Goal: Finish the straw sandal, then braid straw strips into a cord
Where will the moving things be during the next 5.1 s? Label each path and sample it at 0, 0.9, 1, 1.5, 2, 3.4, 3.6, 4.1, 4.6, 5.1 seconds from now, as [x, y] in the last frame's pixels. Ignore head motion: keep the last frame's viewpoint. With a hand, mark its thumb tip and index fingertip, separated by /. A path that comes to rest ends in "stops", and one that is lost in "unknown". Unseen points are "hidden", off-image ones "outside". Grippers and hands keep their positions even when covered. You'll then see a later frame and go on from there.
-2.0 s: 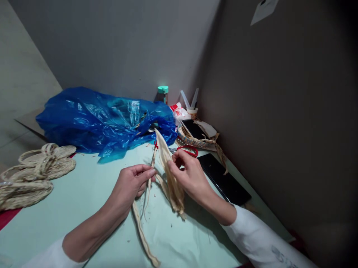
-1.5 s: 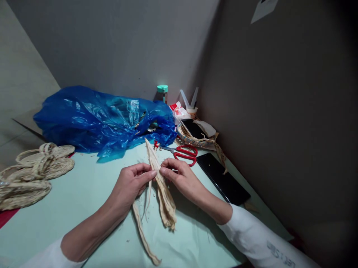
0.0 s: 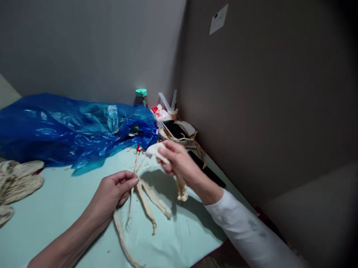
wide dried husk leaf: [173, 170] [205, 147] stops
left hand: [142, 177]/[136, 182] [137, 175]/[139, 177] [136, 175]/[136, 170] [134, 175]/[134, 175] [135, 175]/[138, 173] [137, 176]/[140, 179] [135, 176]/[137, 178] [139, 180]/[138, 177] [135, 181]/[132, 188] [139, 186]/[135, 202]
right hand: [157, 148]/[159, 151] [139, 162]/[139, 171] [143, 159]/[142, 166] [136, 186]/[137, 189] [134, 178]/[141, 181] [136, 189]/[134, 190] [135, 194]/[131, 195] [132, 178]/[135, 188] [137, 177]/[145, 189] [135, 176]/[130, 184]

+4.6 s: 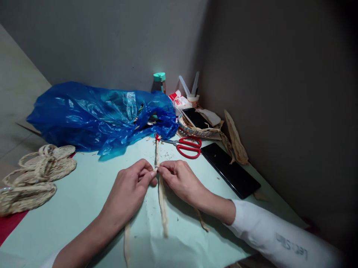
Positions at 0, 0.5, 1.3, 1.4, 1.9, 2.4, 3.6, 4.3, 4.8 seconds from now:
left hand: [158, 172]/[155, 179] [163, 179]/[160, 194] [162, 171]/[161, 183] [162, 171]/[161, 180] [159, 169]/[161, 175] [162, 174]/[162, 173] [164, 169]/[163, 177] [163, 175]/[163, 185] [159, 175]/[164, 184]
right hand: [160, 169]/[169, 182] [158, 168]/[154, 175] [171, 179]/[167, 176] [171, 179]/[167, 177] [158, 171]/[161, 182] [153, 173]/[161, 183] [159, 176]/[158, 191] [160, 198]/[156, 193] [155, 174]/[162, 189]

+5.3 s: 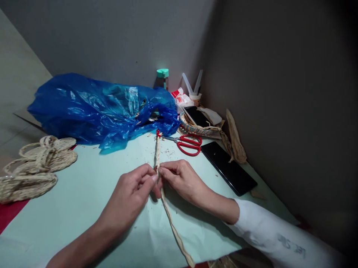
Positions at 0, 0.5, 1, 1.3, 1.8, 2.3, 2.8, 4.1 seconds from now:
left hand: [158, 175]/[157, 189] [155, 164]/[154, 169] [162, 173]/[161, 174] [160, 174]/[157, 187] [160, 174]/[160, 178] [161, 177]/[164, 181] [160, 181]/[160, 195] [160, 176]/[156, 185]
right hand: [160, 170]/[166, 186] [157, 169]/[154, 186] [165, 182]/[162, 187] [167, 177]/[174, 186] [155, 183]/[162, 187] [156, 172]/[164, 191] [158, 176]/[161, 188] [165, 179]/[169, 185]

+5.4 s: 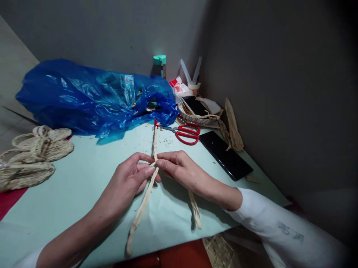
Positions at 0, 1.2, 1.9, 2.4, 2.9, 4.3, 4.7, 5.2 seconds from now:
wide dried husk leaf: [233, 127] [233, 127] [227, 120] [227, 122] [241, 102] [167, 173] stops
left hand: [157, 163]/[156, 165] [158, 165]/[155, 163] [159, 163]/[160, 165] [158, 164]/[157, 165] [159, 163]/[156, 159] [160, 171]/[158, 156] [161, 171]/[158, 158] [159, 167]/[158, 158]
right hand: [157, 163]/[163, 176] [160, 170]/[160, 177] [233, 119]/[235, 117] [230, 123]/[229, 123] [239, 111]/[236, 109] [207, 117]/[204, 117] [226, 125]/[219, 122] [241, 102]/[231, 111]

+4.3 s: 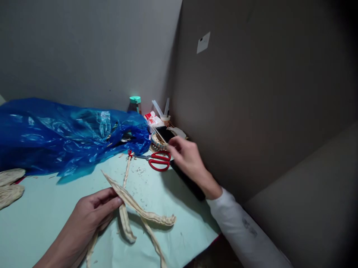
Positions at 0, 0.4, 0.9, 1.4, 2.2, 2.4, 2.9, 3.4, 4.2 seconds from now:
thin straw strip: hidden hidden hidden hidden [172, 172] [162, 166] [166, 166] [173, 165] [177, 123]
curled straw scrap: hidden hidden [196, 126] [190, 132] [177, 147] [169, 151] [169, 145] [172, 142] [170, 118]
left hand: [128, 204]/[128, 188] [129, 204]/[128, 190] [127, 201]/[128, 190] [127, 205]/[128, 191] [126, 198]/[130, 192] [127, 200]/[131, 191] [125, 203]/[129, 194] [124, 201]/[128, 197] [127, 203]/[131, 194]
right hand: [170, 147]/[168, 147] [191, 150]/[187, 148] [196, 134]/[192, 139] [193, 155]/[191, 155] [165, 161]/[164, 169] [161, 168]/[154, 172] [166, 160]/[156, 163] [166, 155]/[161, 156] [175, 125]/[174, 127]

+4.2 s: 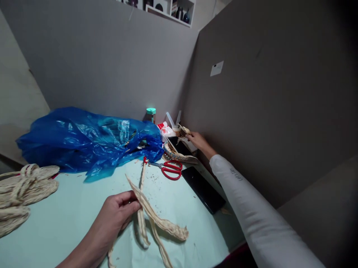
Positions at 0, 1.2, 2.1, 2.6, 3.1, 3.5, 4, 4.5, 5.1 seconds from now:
braided straw cord: [140, 191] [139, 193] [137, 196] [138, 190] [140, 192] [140, 195] [140, 195] [143, 201] [142, 202]
wide dried husk leaf: [153, 214] [154, 215] [187, 175] [200, 162] stops
thin straw strip: [189, 134] [195, 158] [184, 155] [164, 226] [163, 233] [155, 247] [138, 258] outside outside
left hand: [147, 205]/[149, 198] [146, 202]/[147, 200] [143, 197]/[142, 187] [141, 196]/[140, 198] [142, 196]/[145, 199] [143, 198]/[143, 198] [145, 200]/[143, 196] [145, 206]/[146, 207] [144, 208]/[146, 211]
right hand: [187, 136]/[185, 138] [187, 154]/[187, 153] [180, 169]/[180, 169] [144, 200]/[152, 225] [145, 216]/[160, 238] [145, 217]/[162, 240] [142, 199]/[141, 214] [148, 208]/[154, 222] [145, 229]/[141, 226]

